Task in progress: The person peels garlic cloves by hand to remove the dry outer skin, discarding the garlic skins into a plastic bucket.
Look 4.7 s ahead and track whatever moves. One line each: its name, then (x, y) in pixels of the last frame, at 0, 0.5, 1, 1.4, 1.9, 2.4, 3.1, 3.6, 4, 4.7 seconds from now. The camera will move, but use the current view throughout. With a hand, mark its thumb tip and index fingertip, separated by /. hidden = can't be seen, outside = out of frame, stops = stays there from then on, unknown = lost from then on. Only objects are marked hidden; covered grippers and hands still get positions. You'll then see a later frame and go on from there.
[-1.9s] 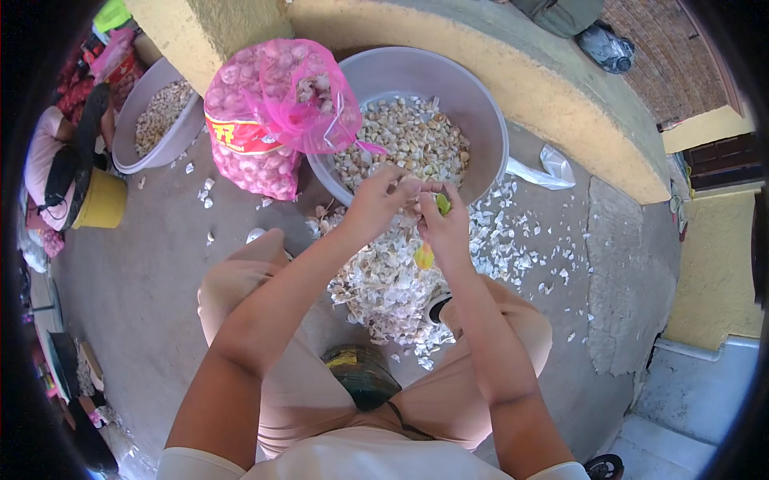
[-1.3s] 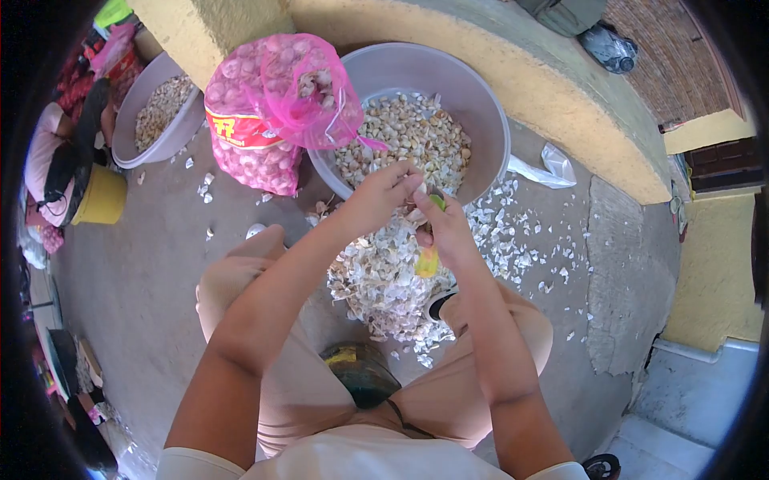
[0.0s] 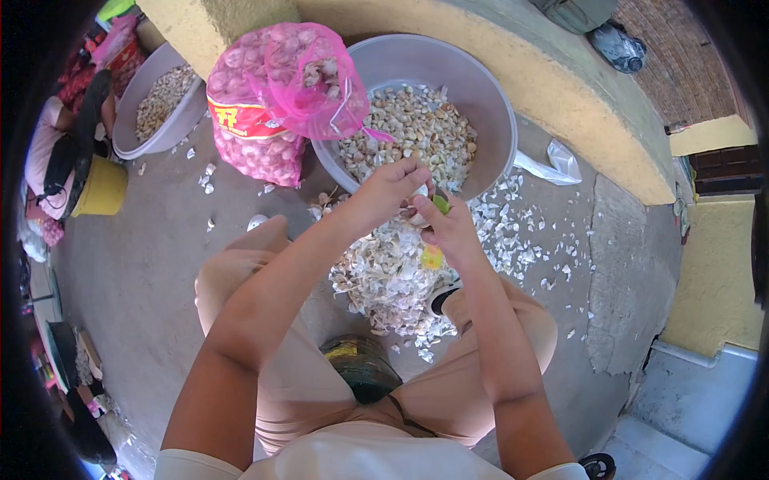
green and yellow utility knife: (436, 228) (437, 227) (439, 225) (435, 220) (439, 228) (465, 225) (462, 232) (451, 229) (451, 221) (437, 232)
partly split garlic bulb: (418, 197) (419, 196) (421, 195) (414, 193) (414, 199) (447, 203) (453, 201) (437, 195) (442, 183) (436, 199)
left hand: (426, 171)/(430, 184) (424, 169)/(432, 186) (421, 169)/(430, 181) (403, 147)/(415, 169) (415, 167)/(413, 186) (371, 153)/(372, 167) (426, 157)/(422, 157) (435, 184)/(427, 191) (435, 178)/(431, 191) (436, 186)/(417, 189)
right hand: (418, 193)/(413, 200) (419, 195)/(412, 199) (420, 197)/(414, 201) (409, 202)/(410, 201) (414, 196)/(414, 203) (452, 179)/(447, 191) (459, 176)/(449, 186) (442, 183)/(439, 186) (445, 180)/(446, 173) (448, 181)/(435, 189)

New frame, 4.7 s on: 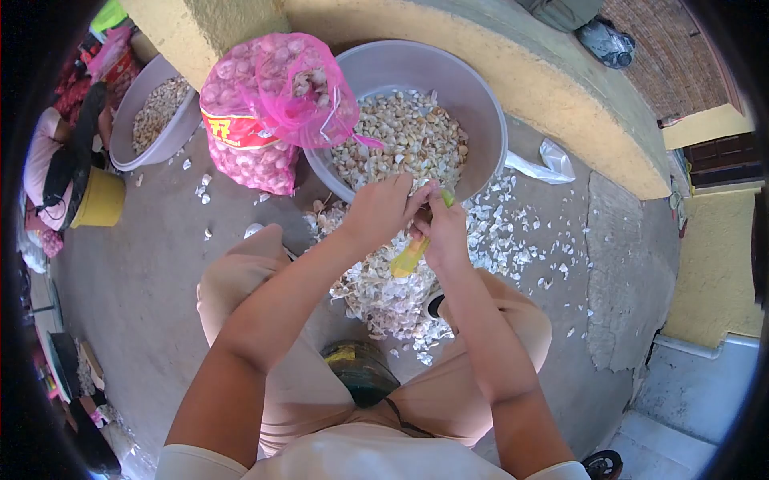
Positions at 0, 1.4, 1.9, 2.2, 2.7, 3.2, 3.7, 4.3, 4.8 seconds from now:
green and yellow utility knife: (424, 234) (437, 230) (432, 227) (429, 231) (438, 227) (427, 229) (439, 231) (435, 220) (445, 219)
partly split garlic bulb: (423, 202) (421, 195) (410, 194) (419, 196) (429, 193) (406, 178) (412, 193) (417, 200) (419, 202)
left hand: (422, 189)/(404, 193) (410, 190)/(404, 193) (422, 194)/(406, 200) (417, 178)/(421, 195) (397, 149)/(395, 173) (415, 179)/(402, 186) (420, 189)/(416, 205) (418, 193)/(418, 210) (424, 194)/(424, 213)
right hand: (434, 184)/(421, 192) (413, 204)/(415, 195) (407, 209)/(421, 192) (417, 200)/(417, 185) (422, 195)/(425, 183) (408, 229)/(411, 218) (406, 212)/(416, 188) (405, 213)/(422, 202) (409, 218)/(427, 212)

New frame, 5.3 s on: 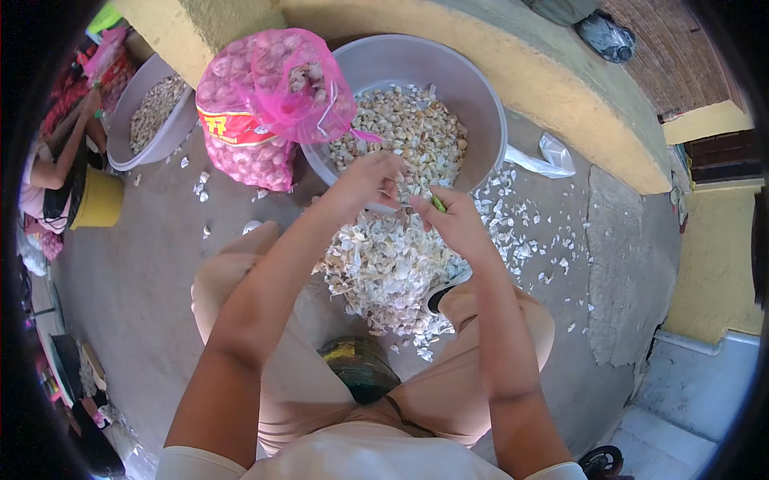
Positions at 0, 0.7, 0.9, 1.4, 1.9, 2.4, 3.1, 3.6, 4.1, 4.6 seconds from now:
green and yellow utility knife: (445, 214) (442, 215) (438, 215) (449, 219) (442, 229) (438, 215) (423, 201) (428, 194) (433, 208) (412, 203)
partly split garlic bulb: (416, 197) (403, 181) (409, 182) (406, 178) (395, 174) hidden hidden hidden hidden hidden
whole white garlic bulb: hidden hidden hidden hidden hidden hidden hidden hidden (355, 129) (376, 181)
left hand: (399, 161)/(404, 174) (400, 167)/(403, 170) (411, 179)/(408, 176) (413, 182)/(406, 173) (397, 186)/(395, 162) (373, 194)/(368, 173) (314, 78)/(312, 78) (323, 76)/(315, 76) (355, 147)/(350, 119) (364, 144)/(381, 157)
right hand: (414, 205)/(421, 210) (411, 189)/(421, 180) (410, 188)/(413, 184) (433, 185)/(432, 190) (421, 180)/(414, 193) (426, 175)/(431, 167) (410, 177)/(400, 173) (415, 185)/(414, 184) (419, 187)/(413, 180) (405, 208)/(398, 173)

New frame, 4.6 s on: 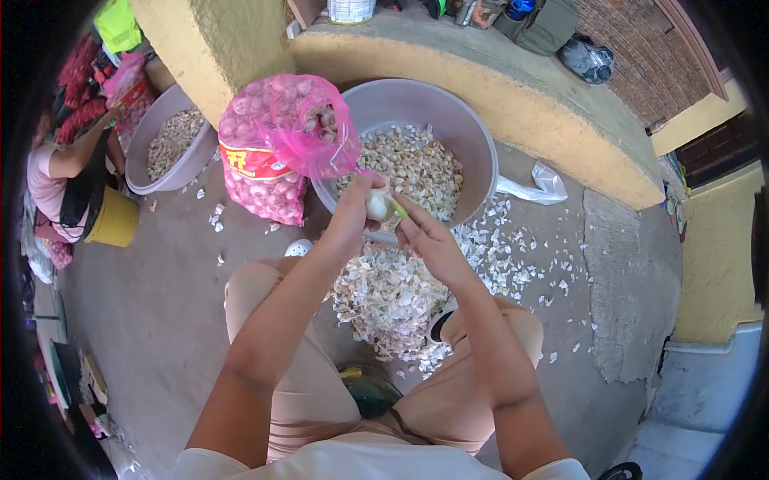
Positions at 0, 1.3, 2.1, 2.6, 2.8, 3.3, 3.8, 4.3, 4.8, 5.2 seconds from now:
green and yellow utility knife: (407, 221) (399, 221) (405, 226) (414, 216) (411, 219) (429, 221) (413, 239) (413, 237) (413, 244) (410, 232)
whole white garlic bulb: (379, 205) (375, 195) (379, 198) (378, 218) (381, 222) (387, 220) (375, 196) (380, 200) (387, 203) (386, 204)
left hand: (368, 175)/(382, 186) (357, 170)/(367, 181) (358, 172)/(374, 182) (376, 177)/(385, 201) (381, 184)/(389, 207) (386, 190)/(391, 201) (367, 177)/(377, 177) (376, 184)/(383, 182) (381, 188)/(387, 188) (379, 191)/(382, 187)
right hand: (402, 224)/(396, 198) (385, 229)/(392, 193) (402, 202)/(407, 182) (388, 216)/(395, 203) (392, 212)/(401, 208) (421, 194)/(416, 197) (405, 210)/(396, 214) (389, 211)/(398, 222) (390, 206)/(394, 230) (388, 212)/(399, 223)

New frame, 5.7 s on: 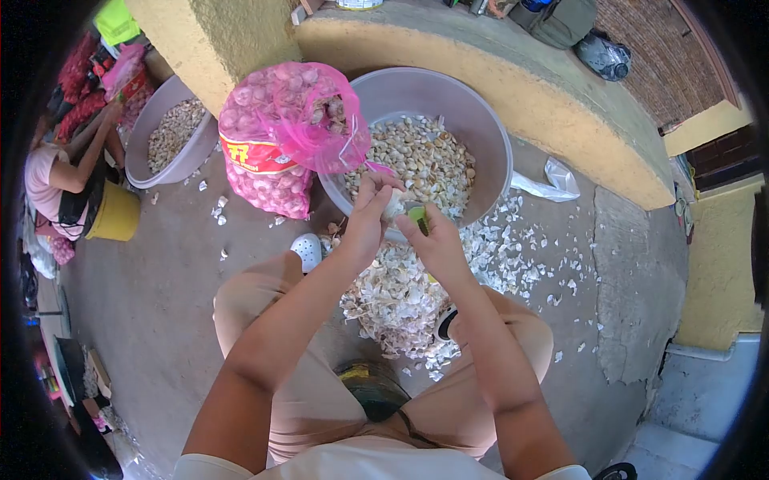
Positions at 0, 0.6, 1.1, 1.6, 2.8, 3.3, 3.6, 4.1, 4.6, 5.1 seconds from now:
green and yellow utility knife: (422, 226) (415, 231) (432, 242) (429, 248) (427, 252) (415, 237) (436, 238) (430, 226) (428, 225) (424, 226)
left hand: (386, 186)/(392, 181) (389, 185)/(397, 183) (371, 179)/(380, 175) (394, 199)/(394, 186) (400, 205)/(397, 190) (385, 180)/(390, 189) (384, 174)/(400, 183) (397, 185)/(404, 187) (392, 188)/(403, 195) (394, 191)/(402, 196)
right hand: (400, 219)/(410, 220) (394, 228)/(414, 233) (400, 228)/(412, 228) (405, 212)/(407, 232) (408, 212)/(407, 234) (395, 226)/(400, 243) (409, 217)/(421, 223) (404, 220)/(421, 229) (404, 220)/(419, 230) (403, 222)/(416, 235)

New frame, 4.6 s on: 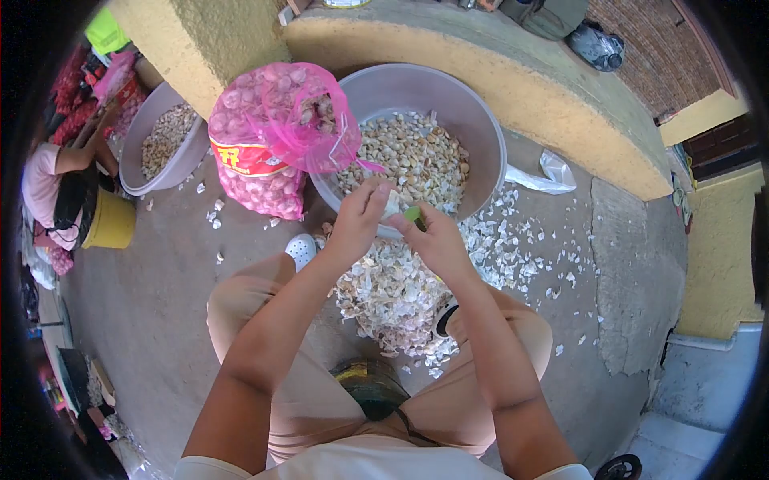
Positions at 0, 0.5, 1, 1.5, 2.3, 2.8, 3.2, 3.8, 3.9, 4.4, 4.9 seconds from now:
green and yellow utility knife: (418, 223) (414, 224) (410, 235) (413, 227) (416, 224) (415, 224) (422, 251) (419, 251) (423, 248) (444, 248) (445, 252)
whole white garlic bulb: (389, 205) (392, 208) (385, 208) (384, 207) (388, 213) (386, 211) (381, 208) (401, 211) (403, 212) (424, 208) (422, 212)
left hand: (380, 187)/(391, 194) (382, 190)/(391, 195) (375, 187)/(378, 191) (374, 182)/(389, 192) (380, 191)/(392, 200) (378, 190)/(391, 199) (372, 184)/(385, 190) (397, 201)/(398, 190) (391, 205)/(383, 182) (256, 409)/(262, 411) (267, 390)/(273, 393)
right hand: (393, 219)/(409, 229) (392, 221)/(407, 234) (381, 237)/(401, 245) (389, 229)/(411, 228) (393, 222)/(410, 228) (398, 226)/(407, 233) (402, 228)/(406, 238) (397, 222)/(401, 205) (402, 220)/(403, 202) (428, 217)/(423, 189) (427, 221)/(421, 193)

